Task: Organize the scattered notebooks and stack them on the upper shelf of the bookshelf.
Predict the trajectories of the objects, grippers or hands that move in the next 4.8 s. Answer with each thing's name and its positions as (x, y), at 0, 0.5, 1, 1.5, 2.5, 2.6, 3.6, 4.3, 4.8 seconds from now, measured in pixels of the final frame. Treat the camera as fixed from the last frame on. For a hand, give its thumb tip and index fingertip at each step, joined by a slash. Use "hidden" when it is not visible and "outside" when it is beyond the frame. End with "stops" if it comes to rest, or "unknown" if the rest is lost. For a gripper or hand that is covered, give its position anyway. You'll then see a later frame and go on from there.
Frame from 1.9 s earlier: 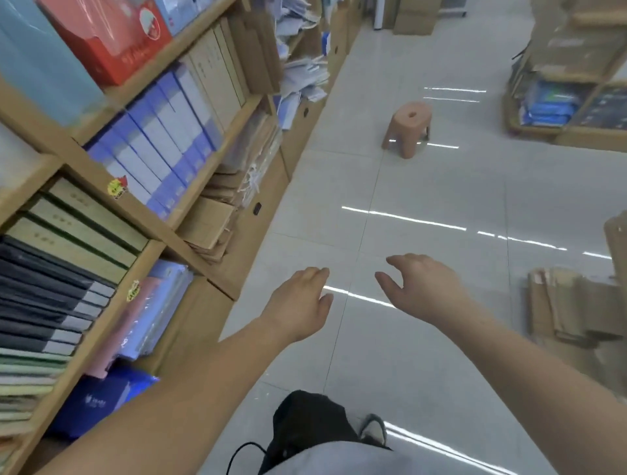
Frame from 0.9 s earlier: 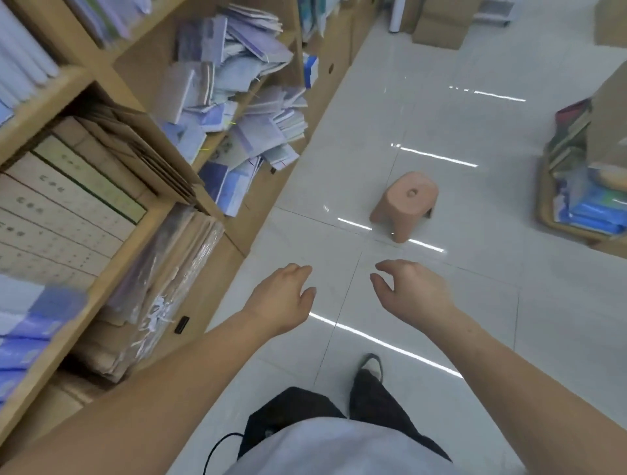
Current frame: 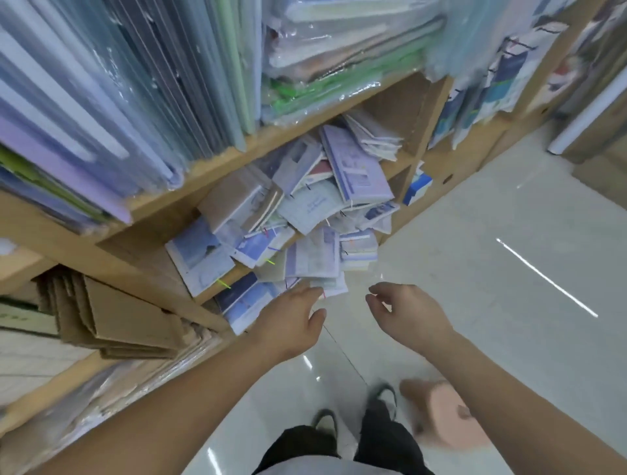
light blue notebook with green ribbon: (199, 255) (199, 255) (199, 255) (199, 255) (213, 257) (208, 257) (301, 178) (392, 120) (400, 150)
left hand: (321, 308)/(321, 295) (282, 253)/(277, 256) (272, 265)/(268, 263) (307, 266)/(303, 258) (244, 270)/(229, 260) (236, 272)/(217, 263) (306, 215)/(301, 197) (367, 181)/(357, 162) (380, 175)/(360, 163)
right hand: (371, 296)/(369, 292) (320, 226)/(328, 229) (296, 242)/(289, 241) (350, 244)/(340, 240) (290, 253)/(274, 240) (287, 261)/(266, 243) (317, 175)/(308, 166) (407, 112)/(406, 102) (391, 117)/(388, 107)

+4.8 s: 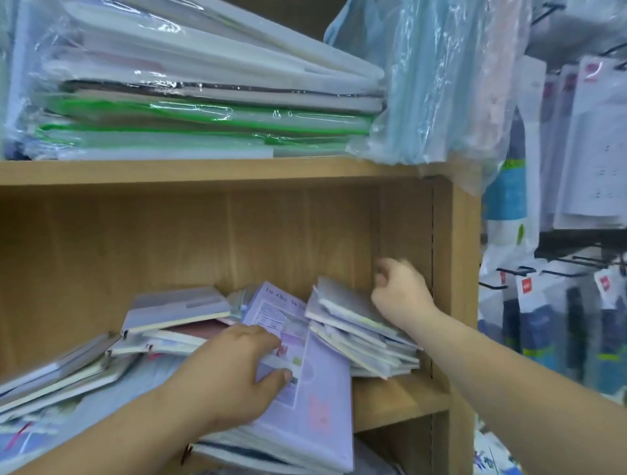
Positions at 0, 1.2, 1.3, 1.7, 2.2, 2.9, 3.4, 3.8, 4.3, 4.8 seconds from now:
stack of large lavender notebooks: (299, 377) (291, 362) (272, 364) (152, 356) outside outside outside outside stops
bunch of blue notebooks with green and blue ribbons: (25, 441) (25, 441) (25, 441) (25, 441) (25, 441) (25, 441) (25, 441) (25, 441) (25, 441) (31, 422)
left hand: (292, 370)/(283, 344) (220, 347)/(245, 337) (181, 352)/(208, 339) outside/(21, 417) outside outside outside outside outside outside
right hand: (374, 286)/(373, 275) (307, 382)/(326, 387) (297, 383)/(317, 377) (172, 372)/(177, 328) outside outside outside/(66, 441) (12, 403)/(32, 369) outside/(29, 381) outside/(17, 357)

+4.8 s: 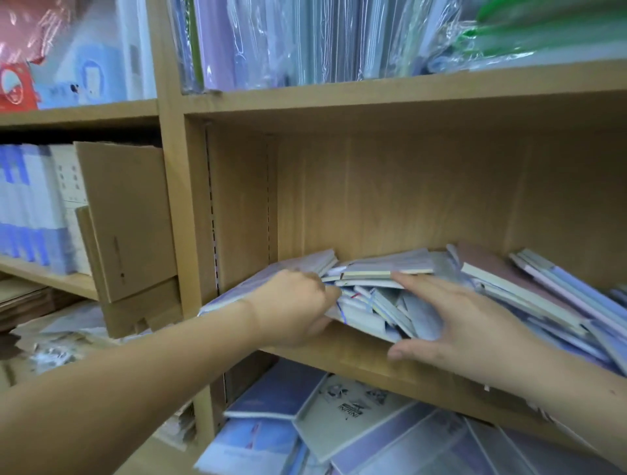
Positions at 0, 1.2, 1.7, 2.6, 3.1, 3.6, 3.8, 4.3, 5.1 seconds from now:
bunch of blue notebooks with green and blue ribbons: (358, 315) (310, 396) (301, 417) outside outside stops
pale blue grid notebook with pink sticker: (488, 337) (488, 337) (488, 337) (488, 337) (488, 337) (464, 329) (470, 322) (539, 303) (291, 306)
left hand: (329, 311)/(326, 294) (267, 383)/(283, 382) (249, 461)/(277, 374) outside (420, 355)/(434, 351) (414, 360)/(394, 345) (455, 340)/(468, 344) (477, 290)/(493, 299) (213, 300)/(229, 287)
right hand: (387, 354)/(388, 263) (359, 408)/(364, 382) (335, 441)/(337, 334) outside (522, 336)/(494, 285) (477, 372)/(487, 334) (493, 364)/(513, 355) (614, 376)/(594, 330) (333, 325)/(354, 284)

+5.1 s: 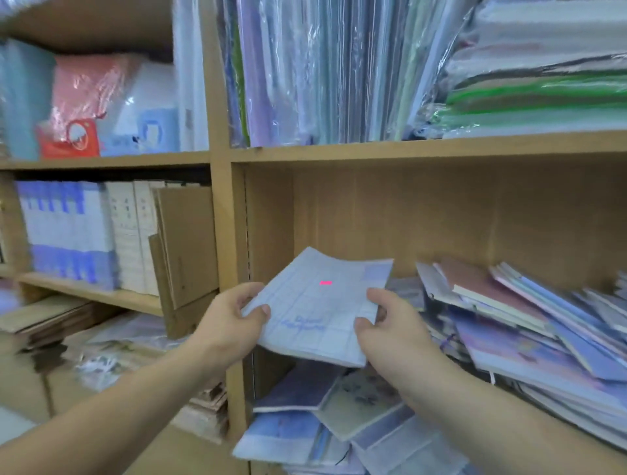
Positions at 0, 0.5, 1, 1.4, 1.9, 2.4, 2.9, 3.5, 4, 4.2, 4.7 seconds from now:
pale blue grid notebook with pink sticker: (318, 307) (288, 303) (290, 296) stops
bunch of notebooks with red cover: (485, 289) (485, 289) (485, 289) (482, 290) (447, 287) (422, 298) (539, 287) outside outside stops
bunch of small periwinkle notebooks: (549, 302) (549, 302) (549, 302) (549, 302) (549, 302) (549, 302) (549, 302) (549, 302) (549, 302) (571, 302) (548, 298)
left hand: (267, 301)/(277, 292) (311, 344)/(321, 320) (335, 314)/(334, 325) (460, 270)/(447, 285) (425, 270)/(406, 272) (431, 308)/(420, 297) (535, 296)/(538, 300) outside (546, 338)/(543, 300) (514, 312)/(516, 294) (545, 270)/(506, 280)
right hand: (353, 317)/(366, 288) (363, 295)/(350, 291) (432, 306)/(422, 303) (554, 316)/(556, 285) (548, 322)/(532, 292) (456, 301)/(454, 284) (616, 298)/(613, 282) outside outside outside (563, 303)/(547, 289)

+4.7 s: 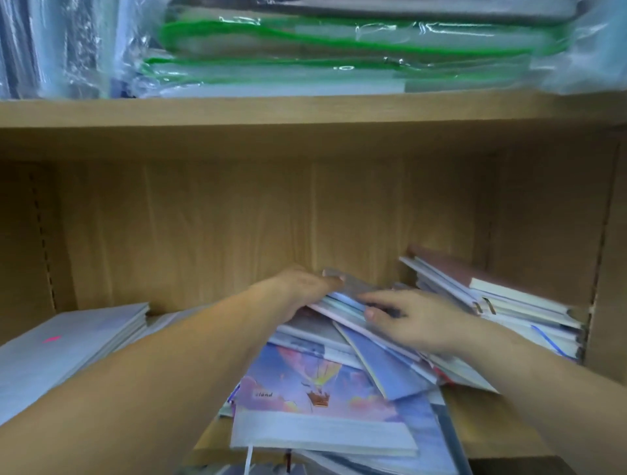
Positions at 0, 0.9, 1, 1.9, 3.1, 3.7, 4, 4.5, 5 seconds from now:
bunch of small periwinkle notebooks: (358, 306) (238, 333) (241, 332) (449, 265) (492, 268) stops
small gray notebook: (309, 328) (309, 328) (309, 328) (309, 328) (309, 328) (292, 322) (291, 312) (256, 322) (181, 417)
blue illustrated notebook with yellow edge: hidden hidden hidden (273, 335) (273, 335) (289, 340) (295, 329) (275, 343) (257, 439)
left hand: (349, 274)/(319, 290) (184, 349)/(186, 332) (184, 344)/(189, 331) (469, 272)/(468, 283) (370, 368)/(357, 344) (286, 349)/(278, 306) (285, 291)/(270, 302) (241, 281)/(237, 277) (215, 387)/(214, 395)
right hand: (365, 311)/(356, 295) (261, 393)/(279, 330) (261, 388)/(277, 335) (490, 232)/(490, 221) (422, 374)/(408, 339) (317, 363)/(325, 326) (330, 349)/(331, 301) (369, 358)/(330, 301) (337, 374)/(335, 394)

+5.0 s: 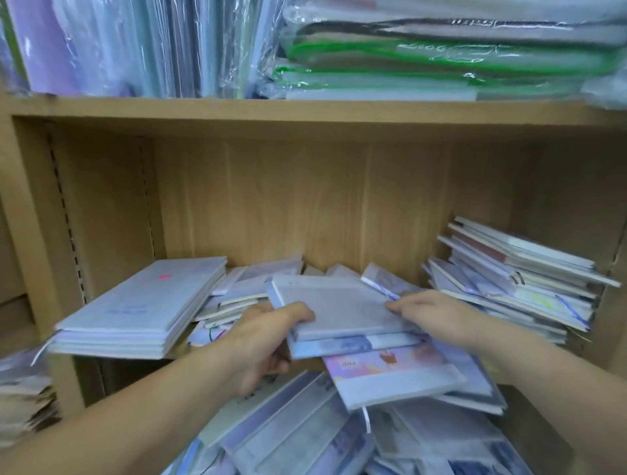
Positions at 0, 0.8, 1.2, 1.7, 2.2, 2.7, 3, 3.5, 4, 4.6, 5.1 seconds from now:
small gray notebook: (341, 305) (317, 315) (332, 316) (351, 325) (329, 317) (323, 319) (317, 287) (265, 283) (236, 298) stops
blue illustrated notebook with yellow edge: (348, 343) (335, 361) (359, 370) (368, 391) (332, 370) (292, 384) (287, 334) (194, 322) (145, 313) (271, 289) (266, 286)
hot-air balloon cover notebook: (390, 370) (385, 364) (363, 386) (348, 395) (334, 370) (310, 386) (302, 364) (206, 354) (129, 338) (168, 303) (172, 291)
left hand: (312, 312)/(306, 319) (278, 323)/(275, 318) (312, 342)/(313, 343) (340, 352)/(342, 343) (295, 333)/(295, 345) (290, 342)/(292, 335) (264, 334)/(268, 325) (155, 333)/(167, 319) (66, 342)/(65, 340) (116, 307)/(91, 282) (140, 331)/(156, 305)
right hand: (394, 314)/(393, 327) (408, 332)/(408, 321) (398, 314)/(396, 306) (394, 343)/(400, 343) (367, 336)/(377, 305) (315, 375)/(337, 316) (350, 312)/(359, 322) (231, 320)/(266, 303) (185, 306)/(187, 283) (281, 290)/(304, 269) (254, 326)/(268, 294)

